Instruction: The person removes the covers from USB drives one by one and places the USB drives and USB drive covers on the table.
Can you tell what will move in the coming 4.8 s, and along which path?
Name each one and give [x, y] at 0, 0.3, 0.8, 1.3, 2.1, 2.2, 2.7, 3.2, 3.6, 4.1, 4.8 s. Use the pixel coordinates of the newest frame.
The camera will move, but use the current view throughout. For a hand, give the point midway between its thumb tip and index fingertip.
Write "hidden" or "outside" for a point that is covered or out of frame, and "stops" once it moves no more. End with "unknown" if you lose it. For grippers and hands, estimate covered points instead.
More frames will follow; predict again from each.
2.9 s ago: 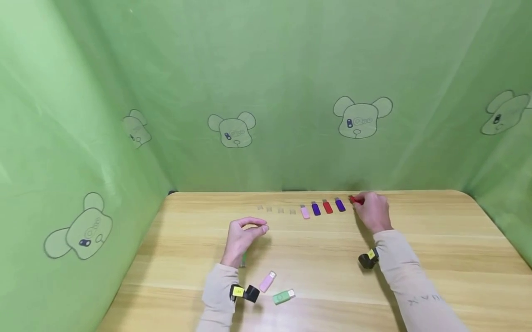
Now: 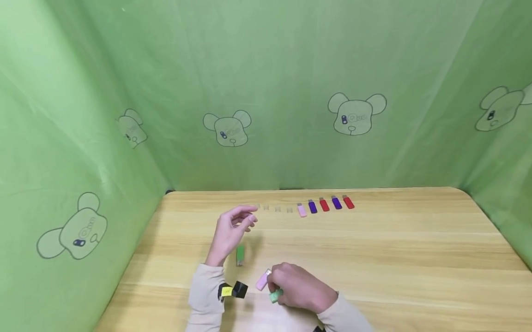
green USB drive: [276, 295] [280, 295] [301, 243] [307, 230] [306, 231] [305, 231] [305, 233] [303, 235] [301, 238] [300, 238] [315, 232]
clear USB cap: hidden hidden [303, 251] [299, 235] [296, 232] [296, 232] [298, 233] [296, 235] [294, 238] [293, 238] [263, 223]
left hand: [269, 213] [275, 215] [297, 226] [310, 231] [311, 227] [311, 228] [311, 230] [309, 231] [306, 233] [305, 235] [277, 224]
right hand: [288, 295] [291, 292] [312, 246] [319, 229] [318, 229] [317, 229] [318, 231] [316, 233] [314, 234] [313, 236] [329, 230]

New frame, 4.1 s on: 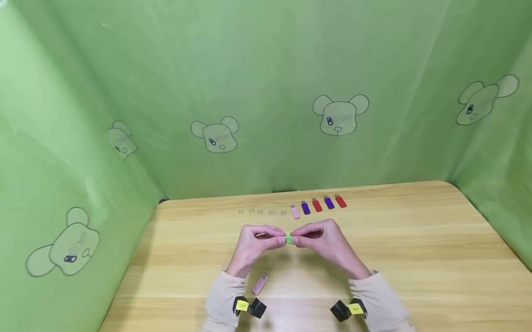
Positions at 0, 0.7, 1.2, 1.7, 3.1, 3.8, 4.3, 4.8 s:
green USB drive: [291, 240] [306, 233] [344, 207] [352, 197] stops
pink USB drive: [259, 285] [259, 285] [259, 285] [259, 285] [259, 285] [258, 287] [264, 283] [293, 236]
clear USB cap: [284, 240] [254, 227] [252, 227] [243, 225] [232, 213] stops
clear USB cap: [264, 277] [264, 277] [264, 277] [264, 277] [264, 277] hidden hidden [291, 244]
left hand: [296, 236] [268, 227] [266, 226] [256, 222] [247, 208] [251, 213] [257, 220] [288, 225]
right hand: [304, 237] [320, 230] [358, 203] [365, 195] [337, 210] [269, 284] [273, 277] [302, 235]

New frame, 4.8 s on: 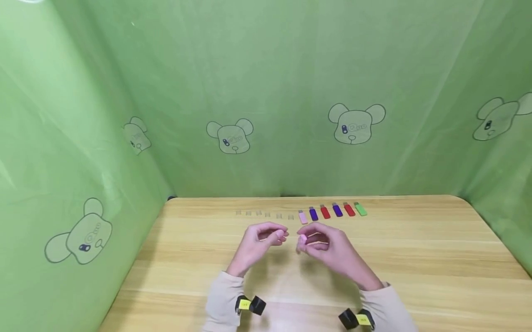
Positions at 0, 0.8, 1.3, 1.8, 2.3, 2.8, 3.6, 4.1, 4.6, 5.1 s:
pink USB drive: [302, 241] [303, 233] [303, 232] [305, 233] [304, 236] [306, 237] [340, 220] [375, 202] [370, 205] [371, 205]
clear USB cap: [299, 249] [294, 233] [294, 232] [297, 233] [296, 236] [299, 238] [270, 224] [267, 225] [241, 218] [231, 209]
left hand: [297, 229] [307, 230] [308, 229] [310, 230] [310, 232] [312, 234] [282, 222] [279, 223] [255, 217] [245, 209]
right hand: [311, 240] [316, 229] [316, 229] [318, 231] [318, 233] [320, 234] [356, 219] [387, 201] [384, 205] [384, 200]

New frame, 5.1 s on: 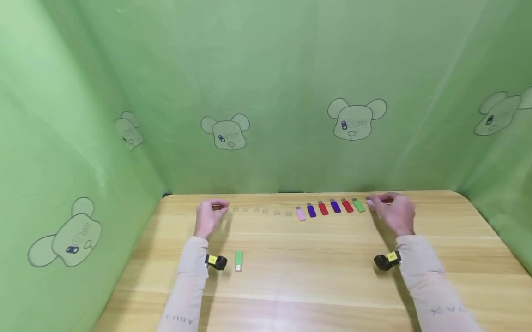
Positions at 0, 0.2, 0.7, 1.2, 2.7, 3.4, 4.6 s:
green USB drive: [239, 259] [239, 259] [239, 259] [239, 259] [267, 270] [292, 233] [299, 231]
clear USB cap: [238, 268] [238, 268] [238, 268] [238, 268] [268, 280] [285, 233] [291, 231]
left hand: [242, 207] [240, 206] [242, 206] [244, 198] [261, 211] [297, 227] [305, 229]
right hand: [384, 197] [382, 198] [353, 203] [270, 246] [275, 263] [308, 230] [310, 229]

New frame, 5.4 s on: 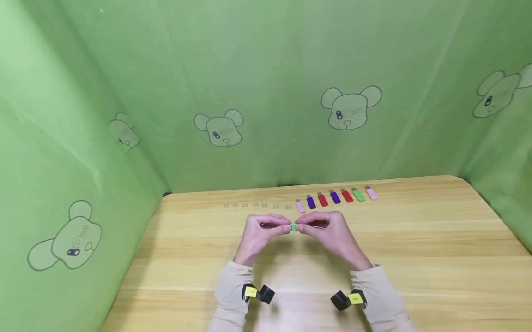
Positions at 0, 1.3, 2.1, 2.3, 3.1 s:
green USB drive: [296, 227] [295, 228] [376, 199] [387, 190] hidden
clear USB cap: [288, 227] [288, 228] [265, 222] [266, 223] hidden
left hand: [302, 224] [302, 225] [279, 219] [278, 220] unknown
right hand: [309, 223] [310, 226] [391, 197] [400, 187] unknown

